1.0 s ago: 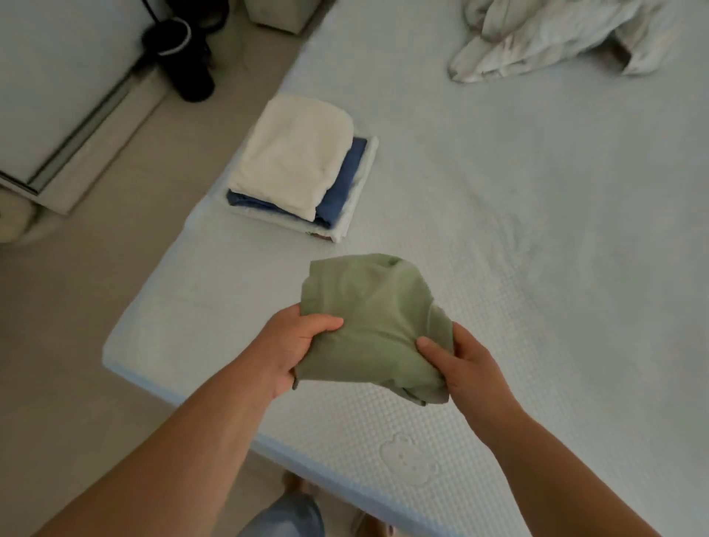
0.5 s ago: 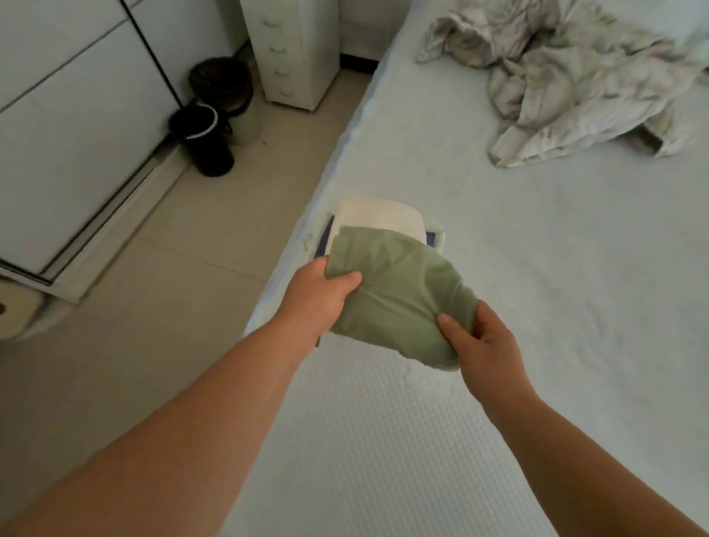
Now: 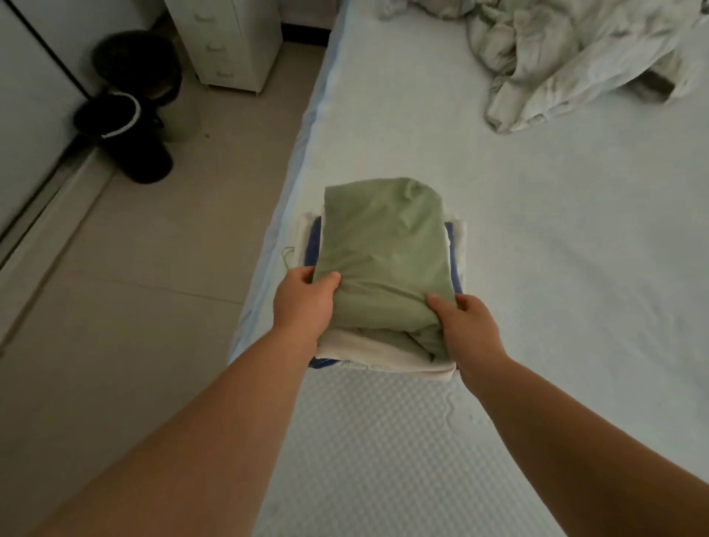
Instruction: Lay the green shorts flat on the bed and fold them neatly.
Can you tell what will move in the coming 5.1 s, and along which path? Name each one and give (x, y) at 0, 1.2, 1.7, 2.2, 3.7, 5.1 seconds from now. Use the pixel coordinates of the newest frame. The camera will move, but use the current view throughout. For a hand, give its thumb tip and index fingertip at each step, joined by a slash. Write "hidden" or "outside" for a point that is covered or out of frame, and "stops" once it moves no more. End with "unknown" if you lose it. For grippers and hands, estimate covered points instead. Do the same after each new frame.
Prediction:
folded green shorts: (384, 264) (393, 281) (393, 279) (392, 283) (418, 342) hidden
stack of folded cream, blue and white clothes: (374, 349) (374, 349) (374, 349) (374, 349) (408, 356) hidden
left hand: (334, 266)/(327, 267) (416, 321)/(386, 252) (419, 309)/(380, 231) (397, 244)/(356, 191) (369, 350)/(331, 347) unknown
right hand: (427, 289)/(429, 299) (413, 201)/(414, 200) (435, 183)/(438, 169) (428, 236)/(443, 214) (463, 367)/(478, 363) unknown

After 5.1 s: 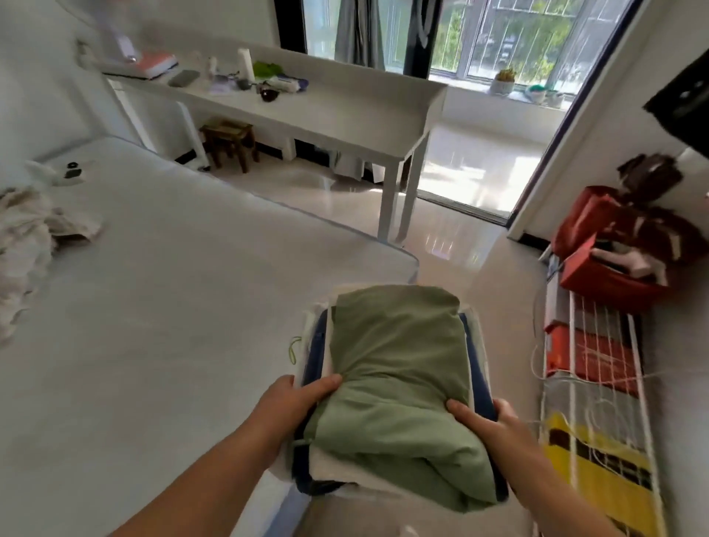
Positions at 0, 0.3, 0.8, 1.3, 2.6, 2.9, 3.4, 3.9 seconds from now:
folded green shorts: (399, 387) (473, 319) (513, 195) (484, 142) (386, 61) (379, 77) stops
stack of folded cream, blue and white clothes: (393, 401) (465, 330) (506, 204) (484, 149) (389, 65) (383, 81) stops
left hand: (340, 373)/(320, 382) (423, 301)/(395, 320) (471, 185)/(450, 204) (452, 145)/(439, 168) (374, 68)/(364, 90) (367, 86)/(357, 104) (370, 59)/(348, 60) (377, 81)/(358, 77)
right hand: (443, 402)/(470, 404) (507, 333)/(519, 340) (538, 207)/(549, 217) (501, 147)/(510, 153) (392, 65)/(396, 69) (386, 79)/(388, 86) (382, 58)/(372, 62) (396, 74)/(379, 73)

